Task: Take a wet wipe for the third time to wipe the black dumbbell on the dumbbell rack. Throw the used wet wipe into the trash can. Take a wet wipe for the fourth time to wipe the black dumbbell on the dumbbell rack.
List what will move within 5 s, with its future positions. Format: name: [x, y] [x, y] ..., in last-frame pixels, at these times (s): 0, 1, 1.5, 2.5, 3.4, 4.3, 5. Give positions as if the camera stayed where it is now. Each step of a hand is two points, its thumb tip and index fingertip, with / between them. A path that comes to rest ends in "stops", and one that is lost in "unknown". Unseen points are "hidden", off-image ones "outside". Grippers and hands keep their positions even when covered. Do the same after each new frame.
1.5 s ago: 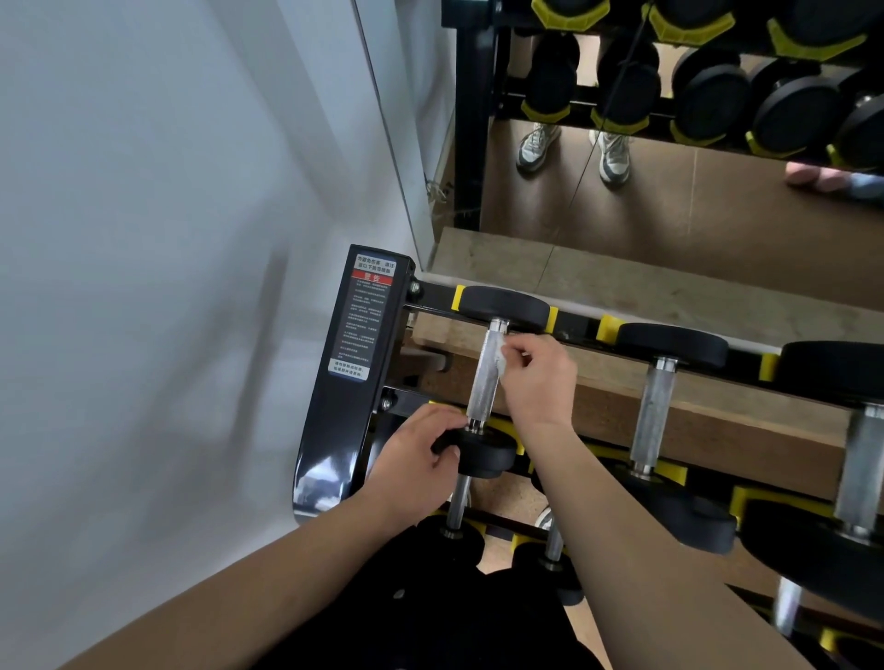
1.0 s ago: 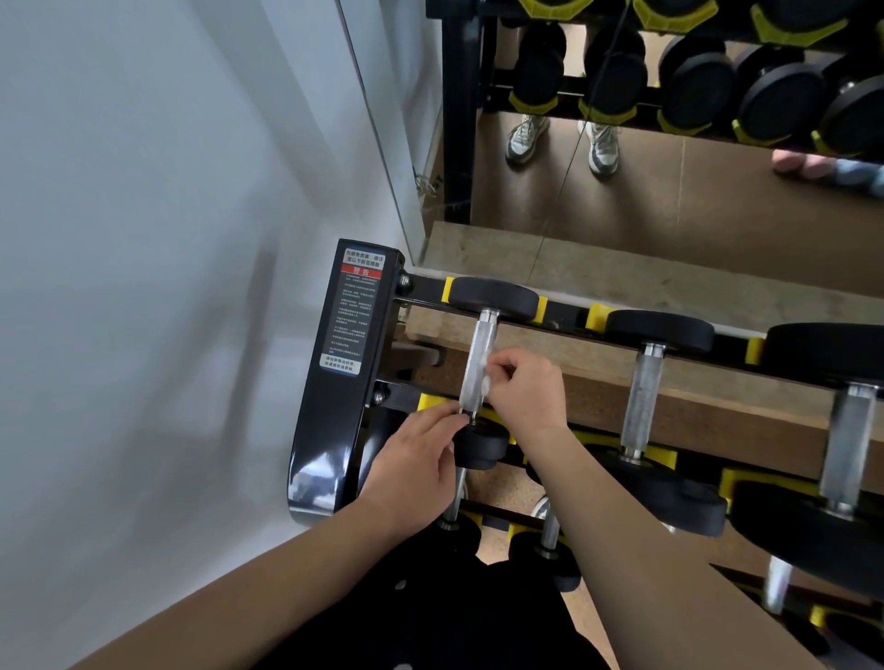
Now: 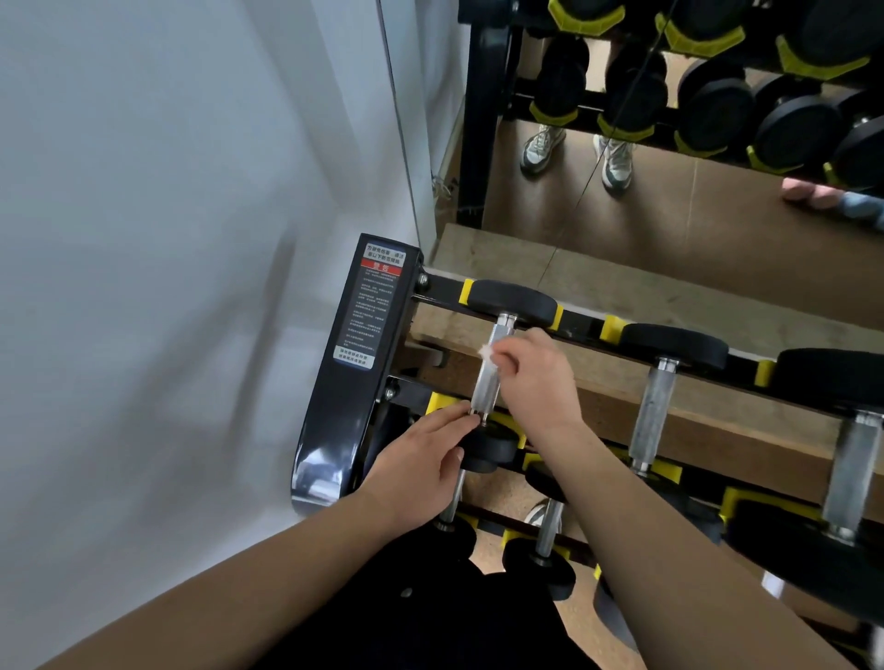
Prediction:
small crumpled white wet wipe: [488, 355] [511, 440] outside hidden hidden hidden hidden
left hand: [458, 445]/[479, 410] [472, 511]/[464, 475] outside outside outside outside unknown
right hand: [504, 350]/[496, 353] [513, 432]/[509, 428] outside outside outside outside outside

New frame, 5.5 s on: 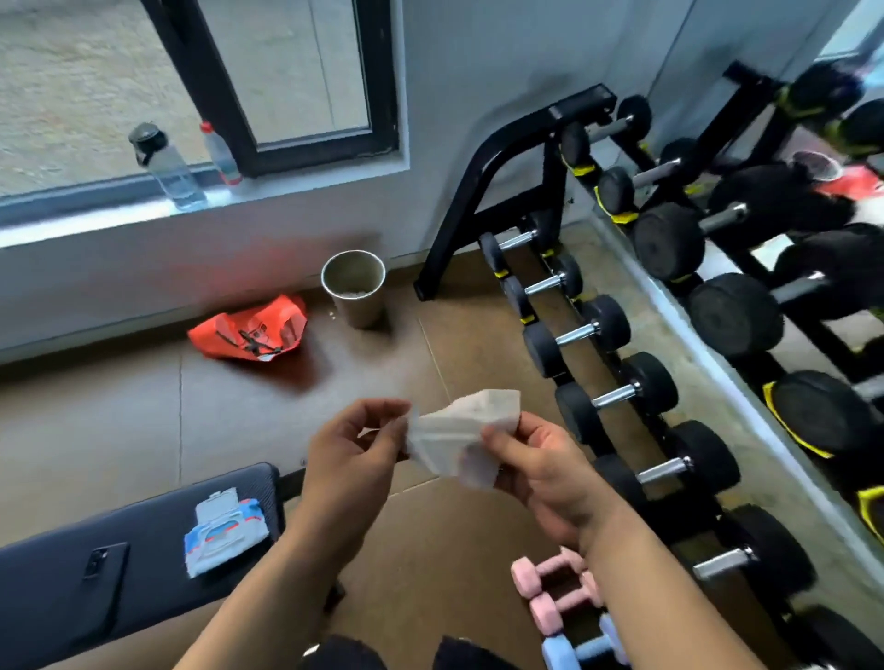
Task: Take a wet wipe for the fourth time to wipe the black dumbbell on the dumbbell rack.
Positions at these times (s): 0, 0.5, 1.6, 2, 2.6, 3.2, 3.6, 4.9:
white wet wipe sheet: [463, 435] [615, 399] outside [856, 526] [779, 439] [706, 423] [681, 412] [674, 459]
left hand: [402, 421]/[409, 410] [592, 398]/[575, 387] outside/[856, 570] [833, 523]/[806, 507] [766, 405]/[749, 411] [703, 404]/[704, 407] [661, 396]/[672, 401] [677, 470]/[683, 454]
right hand: [485, 438]/[473, 422] [603, 389]/[595, 396] [873, 560]/[874, 571] [841, 513]/[836, 528] [783, 487]/[796, 482] [702, 452]/[712, 455] [692, 434]/[715, 423] [705, 436]/[704, 427]

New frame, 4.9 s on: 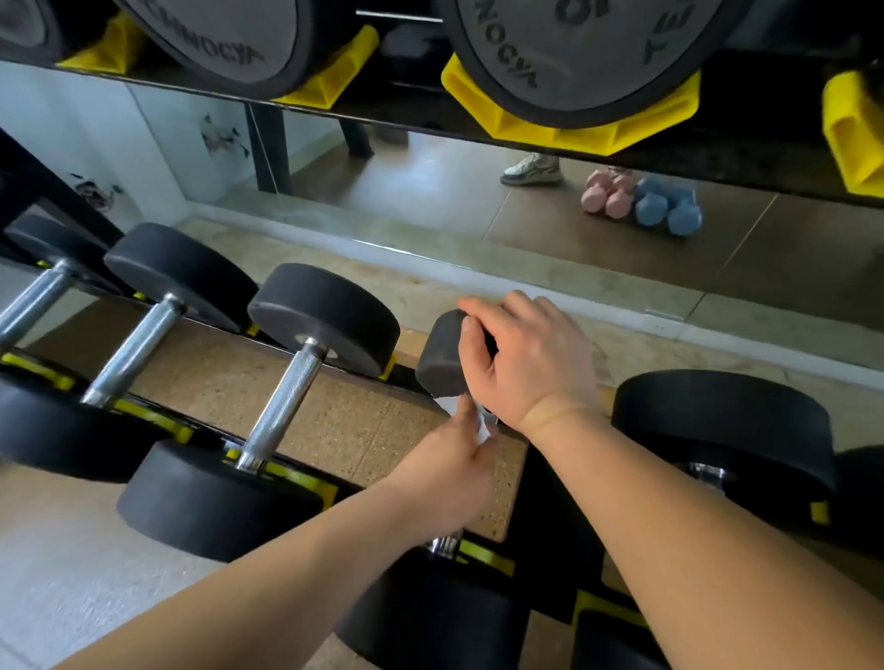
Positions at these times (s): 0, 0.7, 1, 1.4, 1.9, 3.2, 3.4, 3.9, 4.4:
white wet wipe sheet: [467, 413] [450, 435] [431, 447] [494, 470] [422, 423] [477, 447] [456, 443] [492, 463] [400, 415]
left hand: [494, 429]/[480, 387] [462, 441]/[458, 430] [478, 454]/[469, 442] [485, 441]/[478, 416] [431, 420]/[422, 448] [490, 456]/[462, 398] [517, 501]/[499, 442] [479, 439]/[454, 409] [437, 424]/[431, 447]

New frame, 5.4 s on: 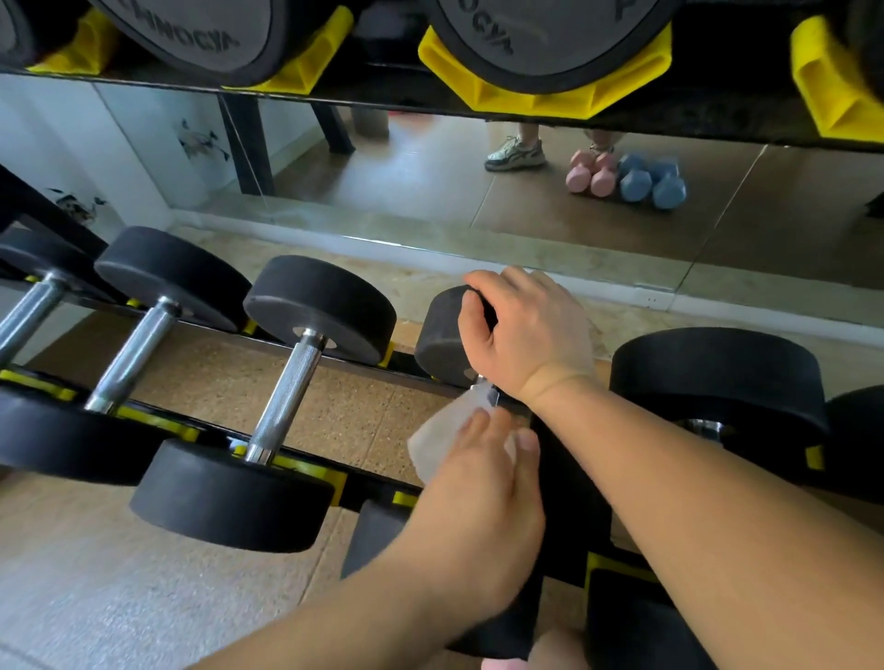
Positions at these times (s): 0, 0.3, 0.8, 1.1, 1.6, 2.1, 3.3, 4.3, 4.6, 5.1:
white wet wipe sheet: [449, 431] [425, 397] [517, 455] [487, 468] [564, 436] [498, 393] [420, 473] [460, 406] [442, 472] [445, 463]
left hand: [534, 427]/[543, 428] [489, 394]/[482, 383] [529, 462]/[544, 452] [494, 400]/[530, 410] [442, 417]/[438, 376] [466, 550]/[451, 452] [334, 469]/[358, 419] [331, 471]/[360, 411] [322, 446]/[353, 396] [326, 435]/[348, 397]
right hand: [475, 290]/[472, 287] [473, 292]/[472, 289] [461, 293]/[461, 281] [486, 408]/[468, 396] [602, 398]/[586, 399] [464, 427]/[490, 380] [411, 477]/[426, 459] [417, 423]/[452, 404] [433, 443]/[438, 468] [408, 483]/[433, 472]

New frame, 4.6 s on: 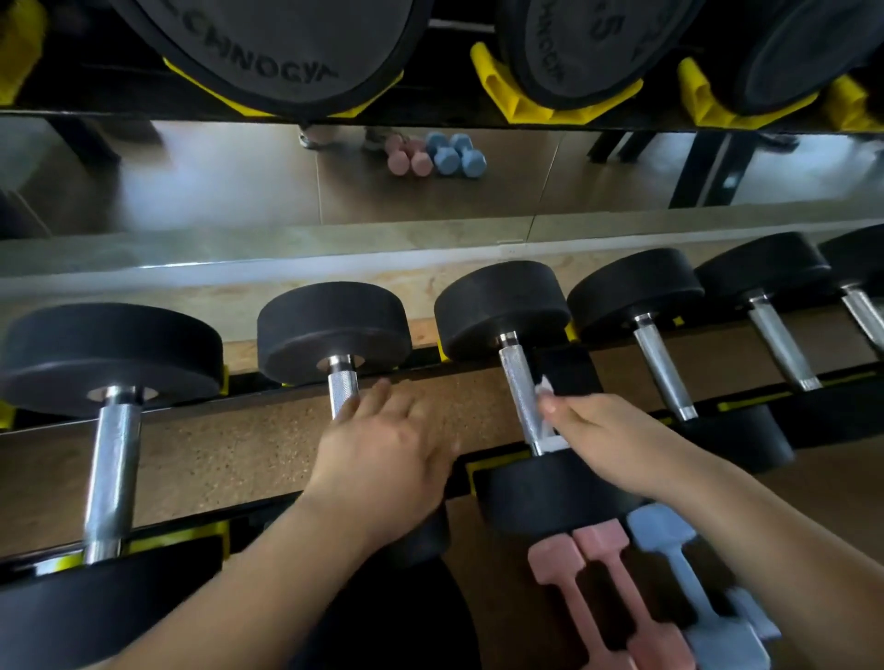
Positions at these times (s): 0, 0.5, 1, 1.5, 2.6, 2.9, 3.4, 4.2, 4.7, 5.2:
white wet wipe sheet: [548, 412] [536, 408] [539, 379] [532, 358] [560, 364] [554, 394] [532, 340] [542, 396] [557, 399] [574, 403]
left hand: [457, 439]/[433, 393] [446, 431]/[418, 399] [443, 434]/[413, 404] [445, 432]/[414, 403] [427, 425]/[407, 405] [426, 423]/[407, 409] [426, 421]/[409, 410] [429, 424]/[412, 409] [430, 425]/[409, 414] [430, 426]/[411, 416]
right hand: [544, 391]/[529, 416] [529, 432]/[515, 424] [520, 418]/[504, 394] [523, 402]/[504, 378] [563, 366]/[533, 363] [567, 344]/[548, 358] [510, 373]/[506, 344] [556, 349]/[553, 379] [516, 383]/[528, 350] [585, 377]/[586, 408]

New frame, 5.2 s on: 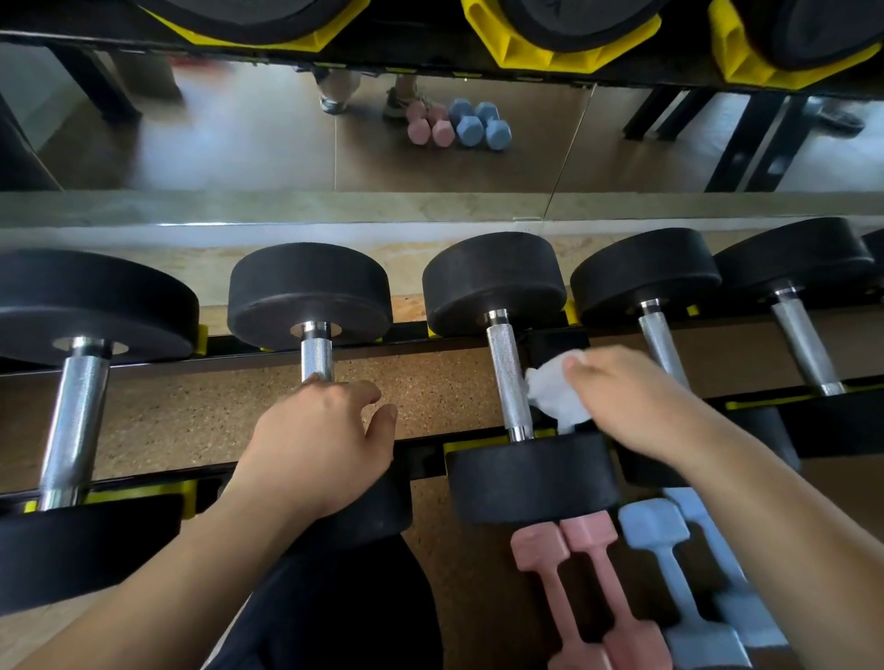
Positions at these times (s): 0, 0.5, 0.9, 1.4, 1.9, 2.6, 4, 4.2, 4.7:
white wet wipe sheet: [557, 390] [514, 348] [419, 440] [330, 395] [167, 357] [317, 364] [289, 363] [319, 379] hidden
left hand: [395, 402]/[381, 390] [396, 402]/[380, 391] [413, 445]/[412, 366] [288, 393]/[311, 381] [156, 351]/[145, 394] [324, 399]/[305, 340] [282, 361]/[269, 342] [319, 372]/[318, 374] [307, 365]/[315, 398]
right hand: [570, 363]/[569, 396] [500, 395]/[505, 362] [429, 403]/[404, 394] [359, 345]/[339, 340] [295, 282]/[300, 233] [281, 252]/[306, 252] [284, 248]/[314, 252] stops

